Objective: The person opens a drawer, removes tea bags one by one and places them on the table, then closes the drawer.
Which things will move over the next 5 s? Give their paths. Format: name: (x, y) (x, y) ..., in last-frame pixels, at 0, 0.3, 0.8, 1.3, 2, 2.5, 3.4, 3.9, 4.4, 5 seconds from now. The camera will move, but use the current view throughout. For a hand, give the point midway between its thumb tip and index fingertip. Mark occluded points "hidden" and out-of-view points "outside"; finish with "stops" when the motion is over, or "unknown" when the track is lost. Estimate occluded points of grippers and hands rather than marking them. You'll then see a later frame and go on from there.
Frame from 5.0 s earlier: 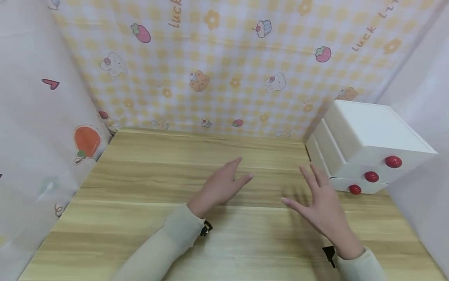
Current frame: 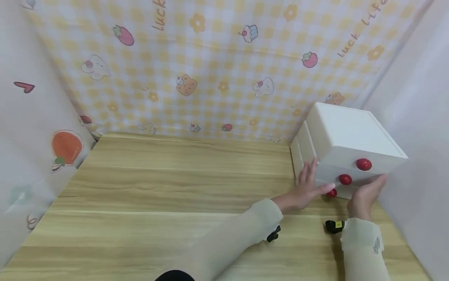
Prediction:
white three-drawer cabinet with red knobs: (342, 149) (338, 149) (331, 149) (319, 148) (294, 144) (281, 141) (253, 138) (239, 136) (233, 136) (231, 135)
white drawer with a red knob: (361, 162) (357, 161) (346, 160) (332, 158) (302, 153) (286, 151) (255, 146) (239, 143) (234, 143) (231, 143)
left hand: (324, 170) (321, 172) (311, 172) (296, 168) (269, 165) (254, 163) (223, 161) (208, 158) (200, 157) (192, 155)
right hand: (387, 171) (383, 172) (372, 173) (358, 170) (324, 167) (309, 164) (277, 160) (263, 158) (257, 157) (256, 154)

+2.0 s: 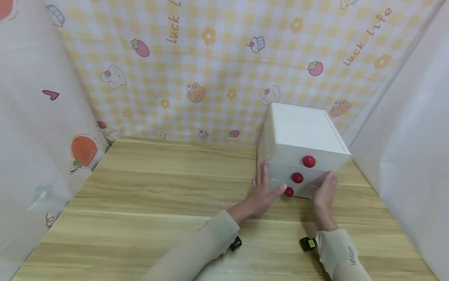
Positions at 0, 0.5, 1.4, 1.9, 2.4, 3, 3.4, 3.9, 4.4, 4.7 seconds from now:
white three-drawer cabinet with red knobs: (300, 149) (287, 147) (259, 143) (246, 141) (240, 140) stops
white drawer with a red knob: (308, 158) (292, 156) (261, 151) (246, 148) (241, 147) stops
left hand: (275, 170) (260, 167) (230, 165) (216, 162) (209, 161) (201, 159) (195, 141) (202, 107) (213, 102) (211, 104)
right hand: (331, 172) (315, 169) (283, 164) (269, 162) (263, 162) (262, 158) (268, 153) (268, 157) (249, 163) (238, 160)

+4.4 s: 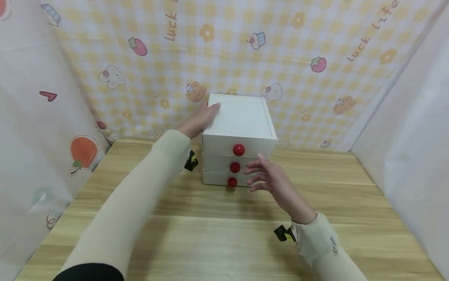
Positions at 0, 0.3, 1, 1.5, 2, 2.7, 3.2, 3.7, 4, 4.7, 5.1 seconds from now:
white drawer with a red knob: (239, 147) (239, 147) (239, 147) (239, 147) (239, 153) (240, 158) (240, 162) (240, 166) stops
right hand: (250, 163) (239, 161) (231, 148) (233, 150) (234, 159) (234, 171) (234, 182) (235, 191) (234, 194) (253, 209) (260, 180)

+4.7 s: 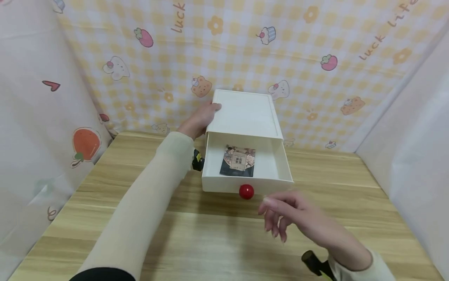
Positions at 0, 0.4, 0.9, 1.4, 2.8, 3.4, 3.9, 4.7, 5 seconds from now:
pink and black tea bag packet: (238, 161) (238, 161) (238, 161) (238, 161) (237, 162) (241, 160) (258, 145) (307, 149) (322, 158)
right hand: (259, 210) (268, 180) (253, 159) (245, 157) (243, 161) (247, 157) (268, 138) (317, 139) (329, 149)

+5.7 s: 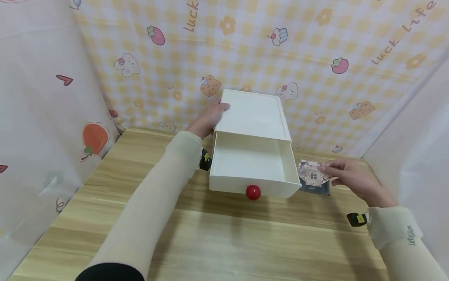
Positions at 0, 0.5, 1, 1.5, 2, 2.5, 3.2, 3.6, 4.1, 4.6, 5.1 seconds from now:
pink and black tea bag packet: (314, 177) (304, 187) (302, 192) (300, 194) (298, 196) (298, 196) (300, 193) stops
right hand: (319, 170) (303, 178) (299, 182) (298, 182) (298, 181) (298, 181) (300, 176) (303, 178) (304, 192) (269, 210) (250, 198)

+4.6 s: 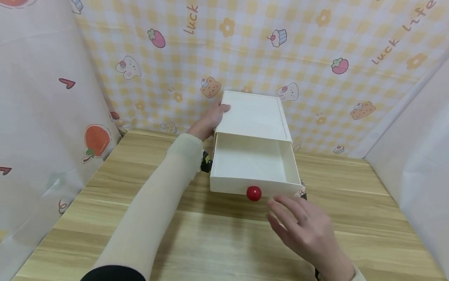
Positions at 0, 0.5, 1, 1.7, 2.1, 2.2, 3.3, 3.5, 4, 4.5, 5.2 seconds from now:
white drawer with a red knob: (254, 166) (254, 166) (254, 165) (252, 156) (252, 153) (252, 152) (252, 146) stops
right hand: (268, 211) (250, 199) (247, 192) (243, 173) (243, 166) (243, 165) (243, 151) (243, 152) (247, 161) (241, 170) (239, 168)

